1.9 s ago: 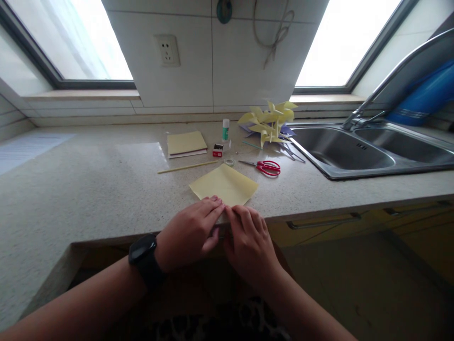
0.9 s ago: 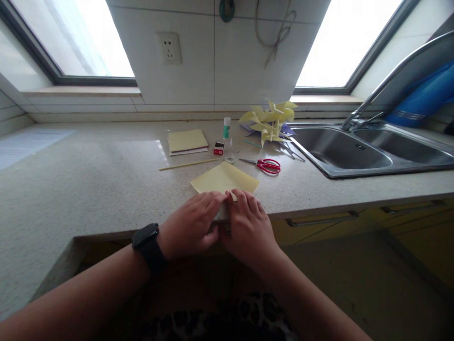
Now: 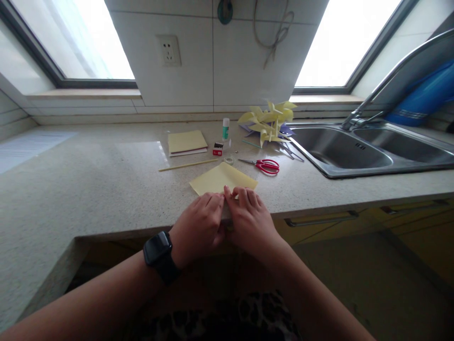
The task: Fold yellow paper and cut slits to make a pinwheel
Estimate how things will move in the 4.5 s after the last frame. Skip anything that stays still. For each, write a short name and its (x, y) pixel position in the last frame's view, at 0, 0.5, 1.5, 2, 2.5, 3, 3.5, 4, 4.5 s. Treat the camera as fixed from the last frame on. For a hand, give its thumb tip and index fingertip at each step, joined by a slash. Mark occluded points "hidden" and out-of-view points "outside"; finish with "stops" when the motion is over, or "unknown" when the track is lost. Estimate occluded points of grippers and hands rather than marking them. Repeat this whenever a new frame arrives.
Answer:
left hand: (221, 224)/(228, 200) (225, 224)/(226, 200) (228, 224)/(228, 195) (223, 224)/(227, 204) (224, 223)/(227, 202) (224, 224)/(226, 202) (226, 224)/(228, 199) (225, 227)/(228, 194) (226, 223)/(228, 188)
right hand: (229, 222)/(226, 189) (229, 219)/(224, 199) (235, 222)/(227, 194) (233, 219)/(227, 206) (233, 222)/(228, 202) (234, 220)/(228, 202) (234, 221)/(229, 200) (236, 224)/(229, 196) (234, 224)/(230, 189)

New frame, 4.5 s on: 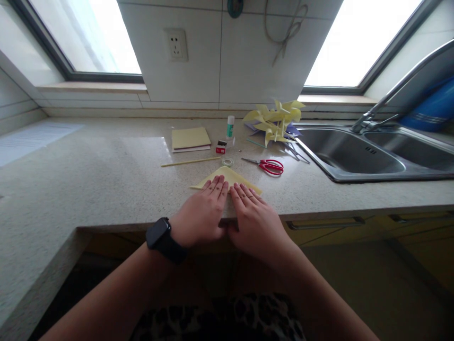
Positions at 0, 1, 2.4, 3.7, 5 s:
yellow paper sheet: (228, 178) (226, 185) (227, 180) (227, 184) (234, 187)
left hand: (226, 222)/(229, 187) (225, 219)/(231, 196) (227, 223)/(231, 192) (227, 225)/(232, 195) (229, 219)/(238, 188)

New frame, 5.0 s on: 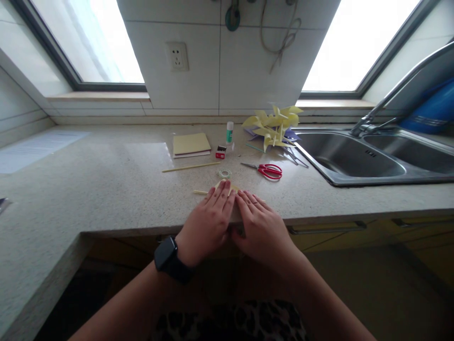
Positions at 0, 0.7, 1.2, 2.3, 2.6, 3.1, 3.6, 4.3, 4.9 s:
left hand: (228, 224)/(236, 192) (231, 225)/(234, 188) (235, 228)/(235, 185) (242, 225)/(237, 190) (245, 220)/(237, 187) (251, 217)/(237, 183) (235, 195)/(234, 184) (227, 186)/(225, 189) (227, 186)/(226, 188)
right hand: (237, 227)/(235, 195) (235, 227)/(235, 187) (234, 226)/(235, 183) (239, 220)/(237, 194) (237, 212)/(238, 188) (243, 193)/(237, 185) (245, 184)/(241, 186) (242, 183)/(243, 186) (241, 183)/(243, 187)

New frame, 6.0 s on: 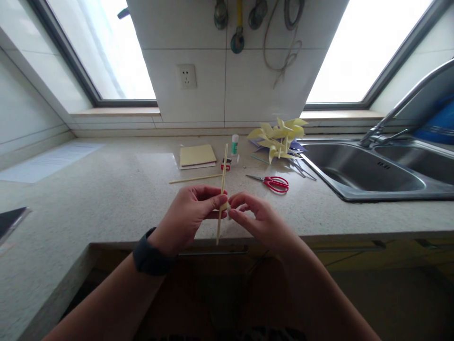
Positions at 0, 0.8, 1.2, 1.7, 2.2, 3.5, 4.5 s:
yellow paper sheet: (222, 194) (222, 244) (224, 250) (228, 251) (227, 250) (229, 248) (233, 244)
small clear tape roll: (229, 210) (244, 246) (244, 249) (244, 250) (245, 253) (239, 255) (246, 248)
left hand: (233, 196)/(229, 196) (230, 240)/(224, 235) (231, 249)/(227, 242) (234, 248)/(237, 233) (233, 245)/(234, 234) (238, 256)/(233, 232) (239, 252)/(240, 234)
right hand: (228, 211)/(229, 213) (232, 244)/(242, 258) (230, 251)/(247, 258) (229, 253)/(248, 261) (232, 254)/(248, 264) (242, 252)/(245, 268) (236, 252)/(245, 261)

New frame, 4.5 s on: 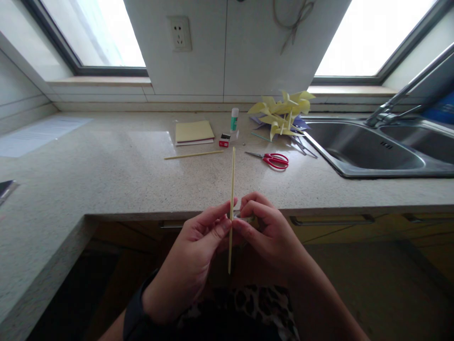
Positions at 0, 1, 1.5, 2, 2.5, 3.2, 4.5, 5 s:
yellow paper sheet: (231, 212) (227, 209) (231, 203) (232, 201) (225, 197) (229, 194) (234, 168) (228, 161)
small clear tape roll: (243, 217) (236, 217) (240, 214) (242, 211) (240, 207) (237, 206) (222, 185) (217, 177)
left hand: (237, 219)/(238, 202) (237, 221)/(234, 196) (235, 219)/(234, 205) (234, 220)/(237, 209) (229, 213)/(231, 208) (235, 214)/(233, 200) (231, 177)/(236, 171) (223, 169)/(231, 167)
right hand: (234, 220)/(242, 228) (240, 219)/(240, 230) (233, 217)/(241, 221) (235, 214)/(241, 218) (233, 212)/(236, 215) (233, 209)/(236, 211) (255, 180)/(253, 173) (274, 163)/(277, 165)

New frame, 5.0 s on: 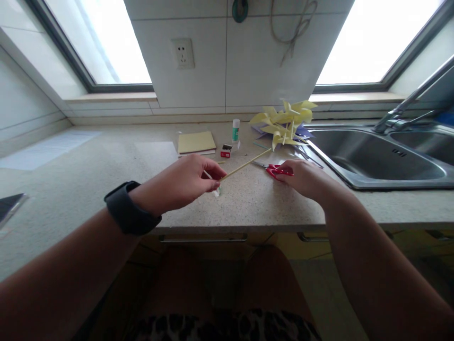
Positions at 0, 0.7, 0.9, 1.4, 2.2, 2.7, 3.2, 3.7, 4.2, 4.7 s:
yellow paper sheet: (227, 175) (226, 168) (226, 167) (228, 166) (223, 162) (207, 158) (196, 166) (198, 161) (194, 159) (195, 158)
small clear tape roll: (217, 190) (222, 184) (224, 178) (224, 181) (225, 176) (246, 156) (243, 161) stops
red-handled scissors: (273, 170) (270, 175) (268, 174) (251, 177) (249, 173) (264, 157) (265, 161) (252, 159) stops
left hand: (222, 184)/(230, 181) (218, 177)/(227, 172) (219, 173)/(226, 170) (220, 174)/(228, 172) (218, 169)/(226, 168) (205, 166)/(207, 161) (194, 175)/(196, 170) (198, 175)/(198, 170) (195, 170)/(195, 165) (195, 169)/(197, 163)
right hand: (277, 175)/(280, 176) (275, 187)/(276, 182) (268, 186)/(271, 180) (251, 188)/(260, 180) (250, 181)/(264, 178) (261, 161)/(273, 163) (263, 161)/(274, 160) (252, 154)/(257, 157) (190, 170)/(196, 171) (193, 167)/(199, 171)

